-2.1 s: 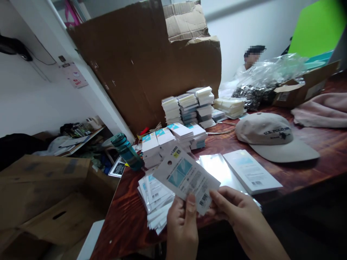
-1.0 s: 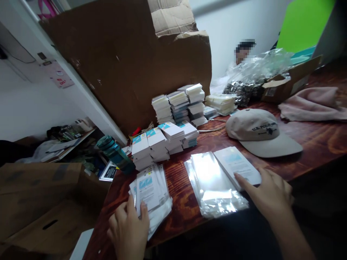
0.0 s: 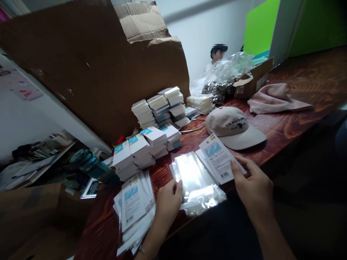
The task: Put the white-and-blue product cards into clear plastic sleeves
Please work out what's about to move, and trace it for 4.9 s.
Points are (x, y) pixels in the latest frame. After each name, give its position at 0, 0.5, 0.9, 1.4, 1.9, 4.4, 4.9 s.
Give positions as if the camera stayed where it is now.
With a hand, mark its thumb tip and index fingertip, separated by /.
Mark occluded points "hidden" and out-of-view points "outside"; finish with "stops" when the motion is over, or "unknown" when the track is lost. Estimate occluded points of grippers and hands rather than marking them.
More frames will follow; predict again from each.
white-and-blue product card: (221, 158) (199, 209) (189, 204) (161, 196) (161, 189) hidden hidden
clear plastic sleeve: (195, 181) (149, 176) (137, 182) (140, 198) (156, 189) hidden hidden
left hand: (181, 181)/(180, 196) (154, 186)/(155, 184) (153, 198)/(156, 191) (133, 200)/(137, 190) (144, 194)/(151, 189) unknown
right hand: (233, 162)/(233, 158) (201, 182)/(202, 190) (197, 182)/(197, 186) (183, 195)/(187, 205) (179, 199)/(180, 206) unknown

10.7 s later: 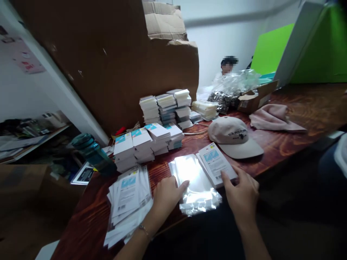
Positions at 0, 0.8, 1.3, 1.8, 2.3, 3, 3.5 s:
white-and-blue product card: (216, 162) (196, 189) (194, 203) (168, 184) (170, 177) (160, 177) (132, 191)
clear plastic sleeve: (194, 181) (157, 162) (153, 174) (155, 176) (171, 174) (163, 174) (132, 189)
left hand: (186, 179)/(178, 190) (164, 175)/(163, 173) (150, 178)/(149, 174) (140, 178)/(140, 173) (168, 184)/(171, 180) (173, 196)/(177, 197) (123, 201)/(119, 195)
right hand: (225, 170)/(233, 165) (209, 176)/(207, 182) (208, 182)/(206, 189) (197, 193)/(198, 203) (197, 191)/(195, 195) (196, 195)/(191, 193) (220, 172)/(232, 169)

